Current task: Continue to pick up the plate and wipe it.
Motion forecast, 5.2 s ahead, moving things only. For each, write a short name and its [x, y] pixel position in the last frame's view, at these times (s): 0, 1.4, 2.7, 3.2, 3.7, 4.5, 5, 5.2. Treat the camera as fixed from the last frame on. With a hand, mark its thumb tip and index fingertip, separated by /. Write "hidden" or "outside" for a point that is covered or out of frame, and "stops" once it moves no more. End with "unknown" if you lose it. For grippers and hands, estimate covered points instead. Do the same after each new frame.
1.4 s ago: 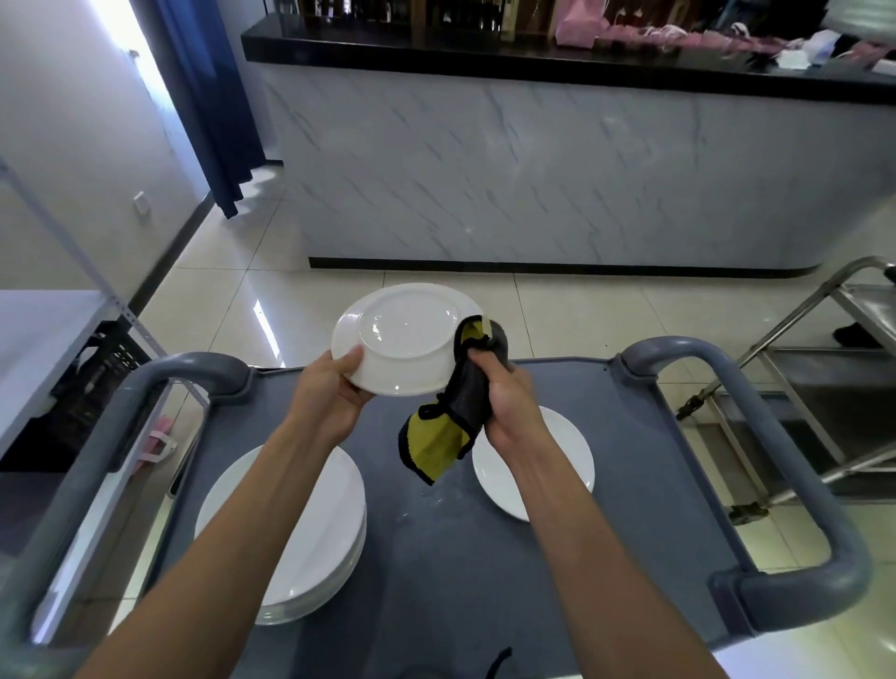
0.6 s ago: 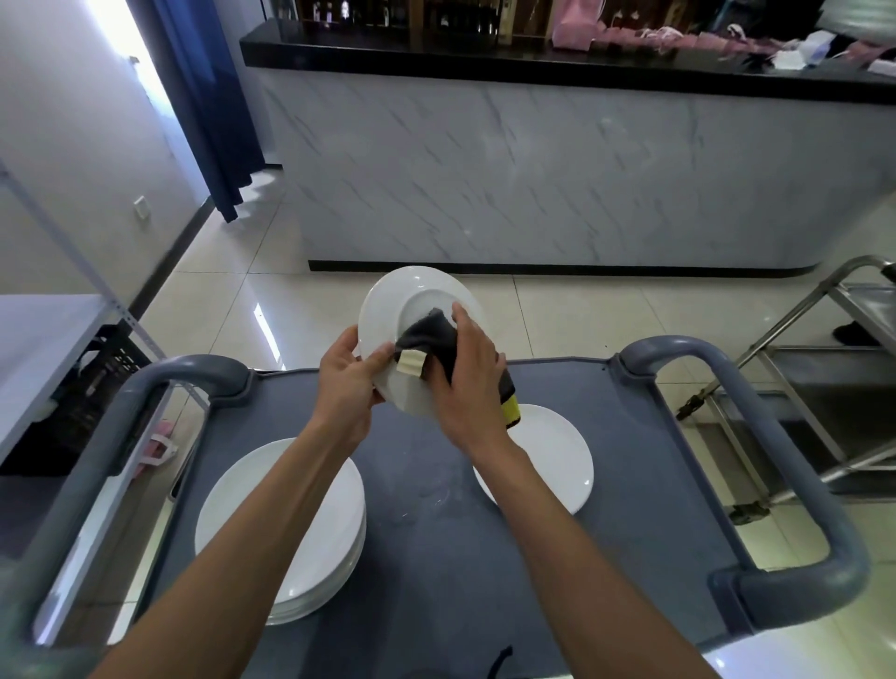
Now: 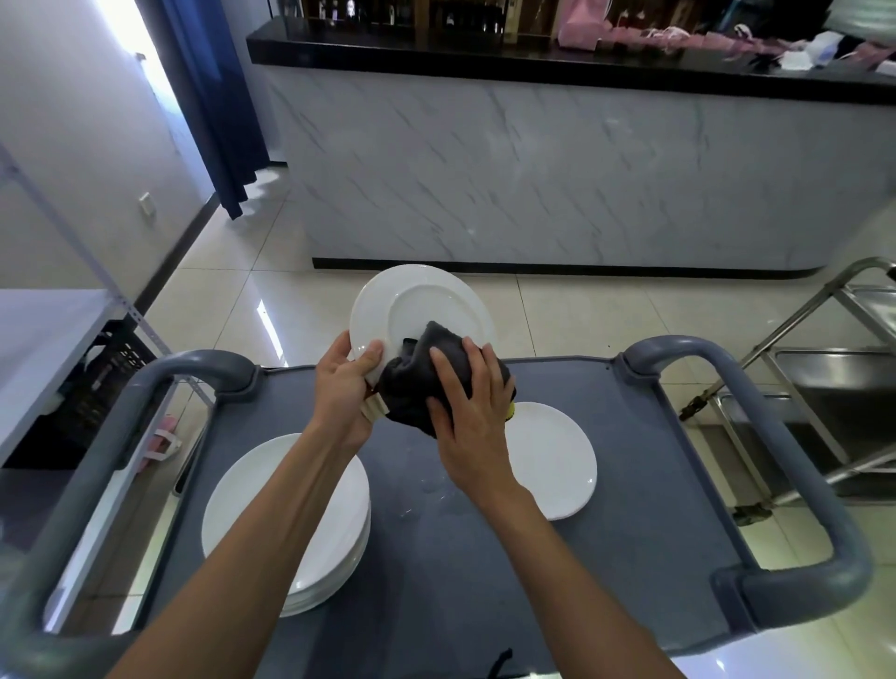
white round plate: [423, 333] [422, 362] [413, 318] [412, 335] [416, 339] [508, 357] [540, 424] [545, 430]
dark gray and yellow cloth: [434, 378] [447, 335] [435, 337] [436, 318] [465, 352] [571, 437] [630, 485] [637, 493]
left hand: [381, 345]/[381, 326] [391, 361]/[387, 338] [377, 334]/[376, 314] [378, 345]/[377, 320] [376, 349]/[376, 322] [479, 371]/[487, 364] [506, 454]/[541, 443] [506, 461]/[541, 460]
right hand: [439, 389]/[440, 348] [461, 304]/[455, 275] [427, 317]/[432, 279] [429, 283]/[426, 248] [484, 320]/[480, 291] [592, 404]/[591, 380] [650, 453]/[656, 426] [653, 462]/[657, 435]

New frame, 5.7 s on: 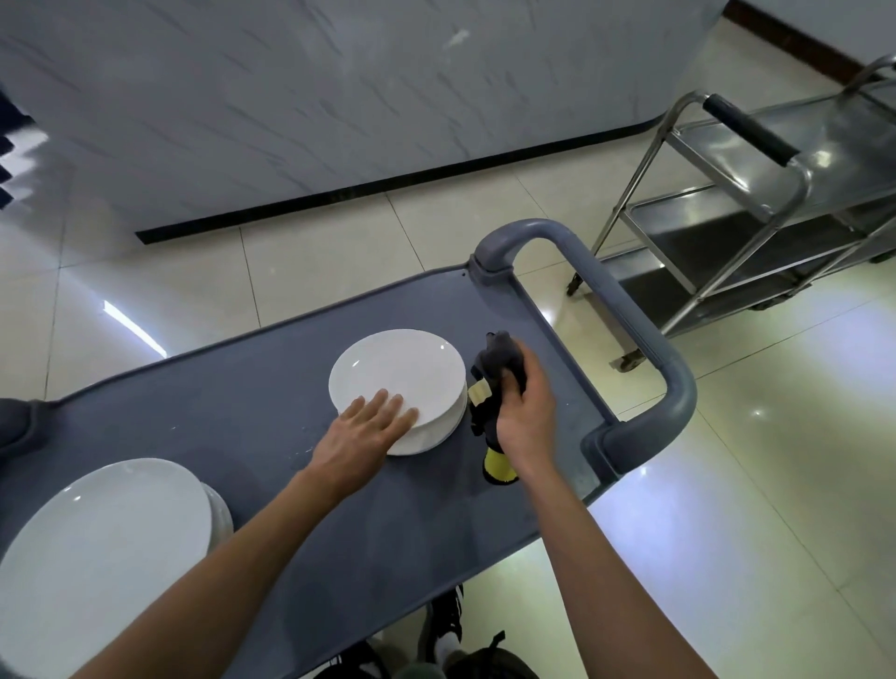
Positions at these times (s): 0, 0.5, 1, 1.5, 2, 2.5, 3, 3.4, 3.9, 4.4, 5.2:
white round plate: [102, 567] [102, 567] [102, 567] [102, 567] [102, 567] [102, 567] [109, 565] [115, 562] [114, 560] [112, 566] [122, 450]
dark gray and yellow cloth: [497, 402] [487, 411] [478, 420] [446, 401] [307, 410] [143, 491] [114, 510] [133, 536] [148, 537] [147, 561] [155, 485]
left hand: [353, 459]/[399, 420] [360, 478]/[402, 436] [369, 479]/[402, 442] [383, 453]/[385, 417] [245, 453]/[234, 421] [43, 573]/outside [56, 579]/[4, 586] [57, 579]/[2, 595] [37, 579]/[9, 587] [17, 594]/[4, 593] [43, 498]/[48, 480]
right hand: [505, 368]/[506, 340] [497, 378]/[496, 351] [484, 387]/[485, 359] [450, 376]/[446, 345] [307, 382]/[289, 352] [143, 463]/[101, 442] [124, 492]/[84, 472] [108, 541]/[91, 526] [148, 558]/[94, 538] [145, 581]/[101, 554] [156, 493]/[97, 472]

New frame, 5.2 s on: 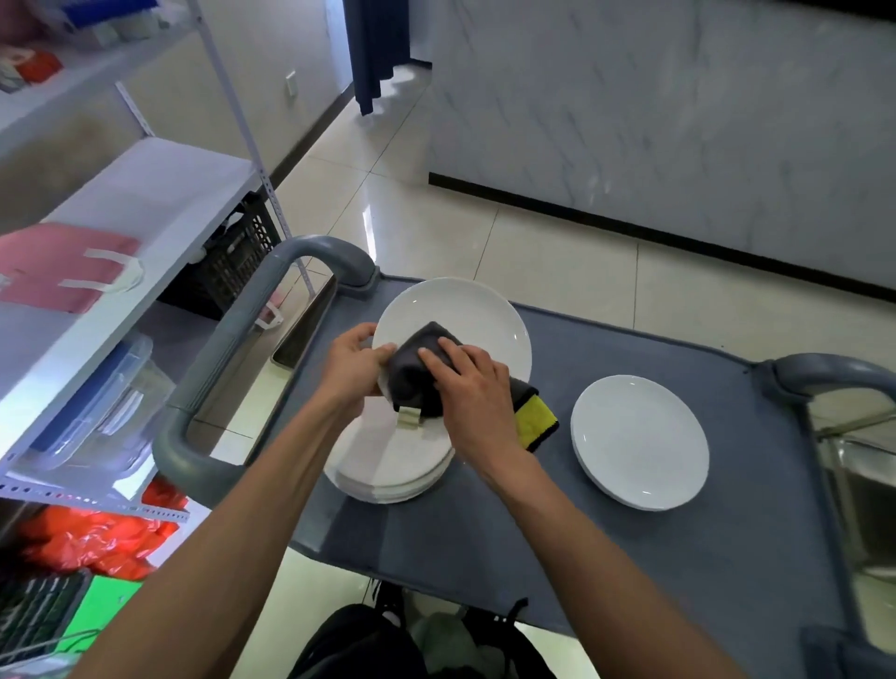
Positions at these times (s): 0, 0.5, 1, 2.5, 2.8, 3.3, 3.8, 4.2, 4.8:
white round plate: [452, 346] [510, 355] [536, 306] [567, 350] [552, 327] [541, 289] [556, 327] [556, 319] [535, 296]
dark gray and yellow cloth: [451, 384] [546, 336] [530, 360] [548, 308] [591, 301] [541, 348] [540, 326] [590, 298] [583, 337]
left hand: [390, 344]/[396, 334] [447, 335]/[452, 326] [473, 317]/[481, 305] [500, 328]/[521, 313] [485, 318]/[497, 300] [479, 304]/[483, 283] [494, 318]/[504, 306] [489, 322]/[497, 299] [469, 307]/[466, 284]
right hand: [445, 389]/[429, 350] [544, 333]/[535, 297] [526, 362]/[533, 326] [545, 303]/[537, 267] [595, 294]/[596, 260] [544, 352]/[550, 318] [544, 325]/[540, 289] [599, 294]/[596, 259] [601, 330]/[618, 297]

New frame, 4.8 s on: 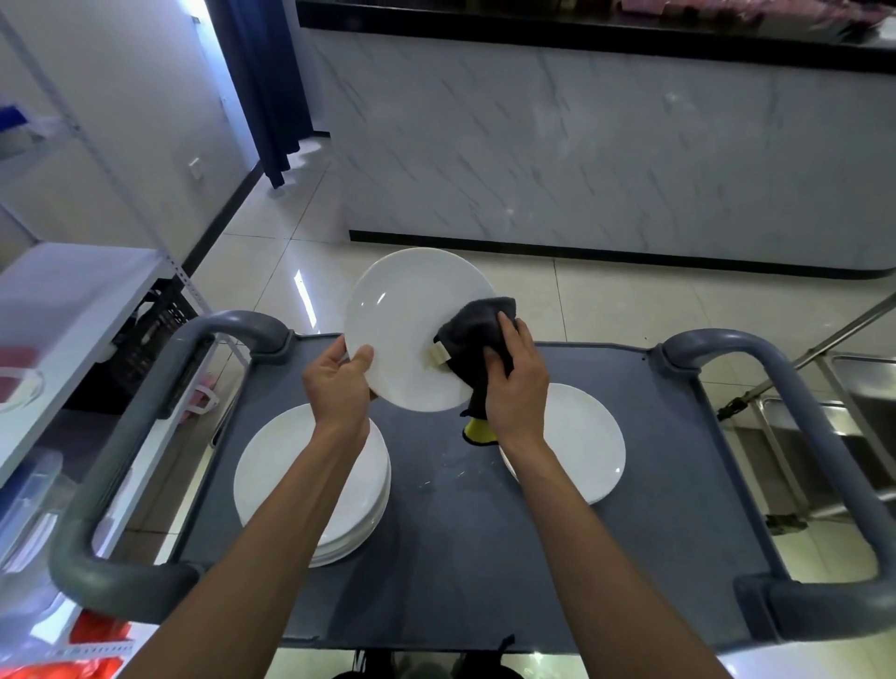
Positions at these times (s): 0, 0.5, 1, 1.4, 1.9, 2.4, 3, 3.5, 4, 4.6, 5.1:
white round plate: [423, 329] [425, 328] [428, 341] [426, 340] [421, 337] [423, 340] [415, 274] [412, 278] [419, 318] [426, 333] [432, 331]
dark gray and yellow cloth: [477, 357] [480, 357] [485, 338] [481, 330] [483, 350] [479, 359] [456, 358] [455, 363] [496, 341] [495, 355] [497, 340]
left hand: [367, 350]/[361, 330] [365, 345]/[367, 322] [371, 333]/[375, 311] [369, 324]/[378, 309] [366, 318]/[374, 309] [358, 314]/[365, 309] [367, 317]/[368, 304] [364, 327]/[359, 306] [362, 340]/[360, 319] [365, 342]/[364, 319] [350, 319]/[393, 350]
right hand: [491, 348]/[500, 316] [499, 345]/[503, 311] [508, 329]/[508, 291] [507, 319]/[504, 280] [499, 325]/[489, 286] [498, 348]/[502, 307] [476, 344]/[498, 311] [474, 346]/[498, 315] [507, 324]/[511, 283] [499, 334]/[504, 302] [507, 346]/[517, 305]

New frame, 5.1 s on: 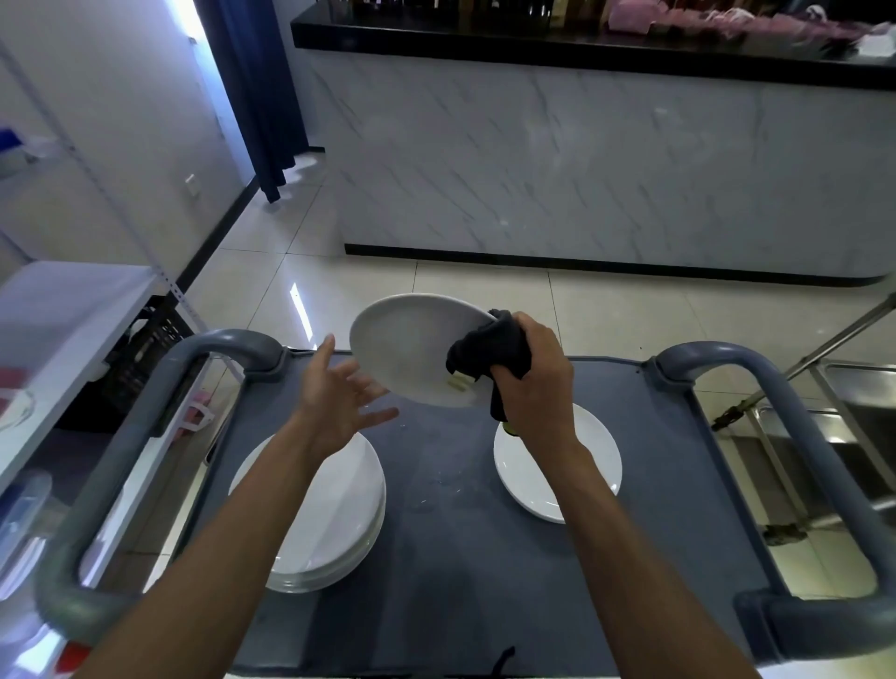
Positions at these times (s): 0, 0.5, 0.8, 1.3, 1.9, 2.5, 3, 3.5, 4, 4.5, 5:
white round plate: [426, 350] [426, 375] [427, 369] [429, 340] [448, 368] [458, 360] [446, 357] [432, 341] [417, 312] [427, 347] [426, 391]
dark gray and yellow cloth: [490, 358] [481, 374] [483, 398] [468, 413] [454, 381] [436, 368] [463, 334] [494, 358] [438, 364] [483, 353] [419, 346]
left hand: [343, 339]/[387, 369] [375, 357]/[403, 394] [376, 372]/[387, 369] [380, 351]/[387, 332] [422, 375]/[425, 348] [404, 380]/[421, 348] [408, 364]/[411, 343] [385, 352]/[384, 333] [370, 335]/[368, 317] [379, 355]/[384, 337] [391, 373]/[396, 352]
right hand: [500, 365]/[509, 323] [491, 376]/[491, 348] [515, 386]/[489, 359] [495, 399]/[472, 352] [462, 340]/[471, 315] [449, 366]/[447, 319] [484, 307]/[480, 275] [516, 333]/[504, 310] [457, 357]/[473, 323] [502, 327]/[500, 296] [439, 322]/[432, 288]

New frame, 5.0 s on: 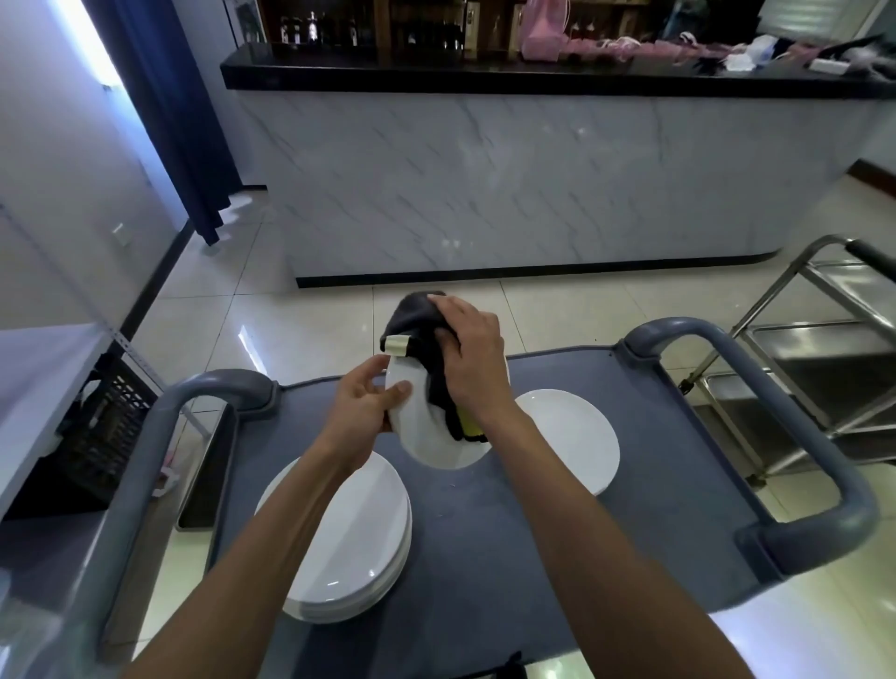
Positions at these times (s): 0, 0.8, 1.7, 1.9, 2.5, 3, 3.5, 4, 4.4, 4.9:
white round plate: [445, 393] [477, 374] [582, 402] [584, 407] [580, 435] [571, 442] stops
dark gray and yellow cloth: [431, 353] [508, 398] [652, 436] [662, 440] [659, 442] [640, 458] [639, 466] [624, 460] [585, 450] [462, 457]
left hand: [410, 382]/[411, 361] [439, 375]/[442, 358] [536, 435]/[564, 408] [537, 435]/[571, 419] [534, 492]/[568, 475] [541, 511]/[566, 493] [540, 508]/[564, 490] [552, 504]/[563, 484] [523, 483]/[523, 457] [395, 473]/[387, 446]
right hand: [447, 327]/[435, 297] [534, 380]/[531, 349] [684, 411]/[684, 382] [689, 419]/[689, 390] [688, 424]/[682, 396] [665, 439]/[659, 412] [661, 446]/[655, 419] [646, 441]/[640, 414] [605, 433]/[594, 403] [478, 430]/[466, 402]

